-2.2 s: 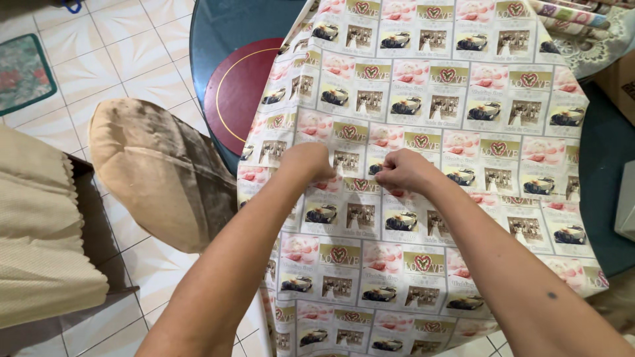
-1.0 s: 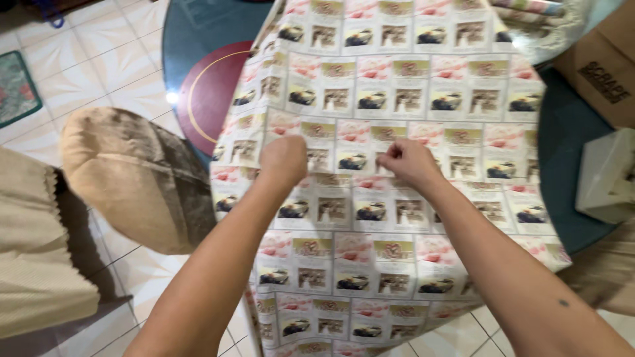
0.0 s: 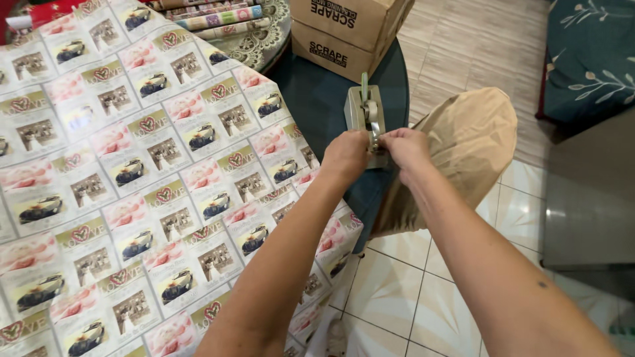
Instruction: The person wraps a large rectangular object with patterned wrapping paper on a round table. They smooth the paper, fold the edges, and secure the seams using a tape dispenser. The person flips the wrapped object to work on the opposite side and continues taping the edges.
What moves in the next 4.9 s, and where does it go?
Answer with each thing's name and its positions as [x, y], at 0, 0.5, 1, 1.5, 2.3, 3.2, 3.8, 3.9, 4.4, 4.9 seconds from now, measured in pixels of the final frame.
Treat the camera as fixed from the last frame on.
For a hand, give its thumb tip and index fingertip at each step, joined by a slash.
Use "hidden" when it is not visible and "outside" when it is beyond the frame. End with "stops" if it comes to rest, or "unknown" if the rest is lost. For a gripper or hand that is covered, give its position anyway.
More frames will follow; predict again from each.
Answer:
wedding-print wrapping paper sheet: [149, 193] [149, 193] [149, 193] [149, 193] [149, 193] [149, 193] [206, 229] stops
strip of clear tape: [376, 134] [384, 176] [397, 182] [396, 181] [92, 274] [111, 275] [116, 276] [117, 279] [115, 282] [113, 284]
left hand: [367, 152]/[366, 145] [368, 153]/[362, 145] [392, 151]/[391, 151] [387, 155]/[391, 153] [37, 301]/[37, 296] [79, 305]/[64, 290] [84, 292]/[80, 300] [85, 295]/[81, 296] [84, 299]/[78, 302] [80, 295]/[70, 294]
right hand: [379, 137]/[380, 138] [393, 199]/[392, 203] [392, 209]/[393, 214] [396, 212]/[395, 215] [132, 263]/[137, 262] [142, 254]/[146, 255] [141, 263]/[152, 261] stops

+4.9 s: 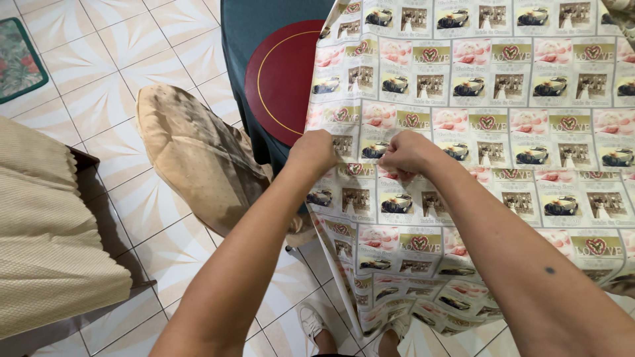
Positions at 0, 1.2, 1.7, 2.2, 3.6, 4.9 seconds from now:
wedding-print wrapping paper sheet: [473, 167] [479, 174] [466, 171] [414, 164] [545, 221] outside
left hand: [335, 158]/[325, 152] [336, 188]/[324, 152] [361, 185]/[357, 154] [389, 191]/[376, 163] outside [490, 49]/outside
right hand: [381, 162]/[393, 166] [392, 174]/[379, 157] [425, 185]/[416, 169] [562, 164]/[615, 166] outside outside

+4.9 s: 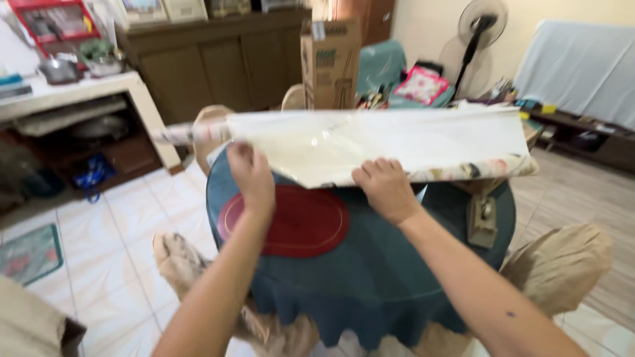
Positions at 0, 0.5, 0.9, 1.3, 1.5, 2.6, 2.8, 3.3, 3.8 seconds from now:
wedding-print wrapping paper sheet: [362, 147] [342, 193] [336, 192] [335, 194] [338, 193] [328, 202] [324, 205] [324, 207] [313, 212]
left hand: [259, 149]/[249, 140] [295, 274]/[294, 284] [319, 248]/[315, 246] [319, 265]/[313, 260] [321, 237]/[318, 230] [328, 209]/[327, 194] [328, 211]/[330, 192] [333, 211]/[335, 195] [338, 216]/[339, 196]
right hand: [365, 182]/[358, 177] [368, 251]/[364, 247] [357, 267]/[361, 259] [363, 245]/[360, 236] [354, 231]/[346, 209] [346, 150]/[352, 121] [344, 147]/[348, 122] [333, 176]/[330, 156] [410, 177]/[415, 166]

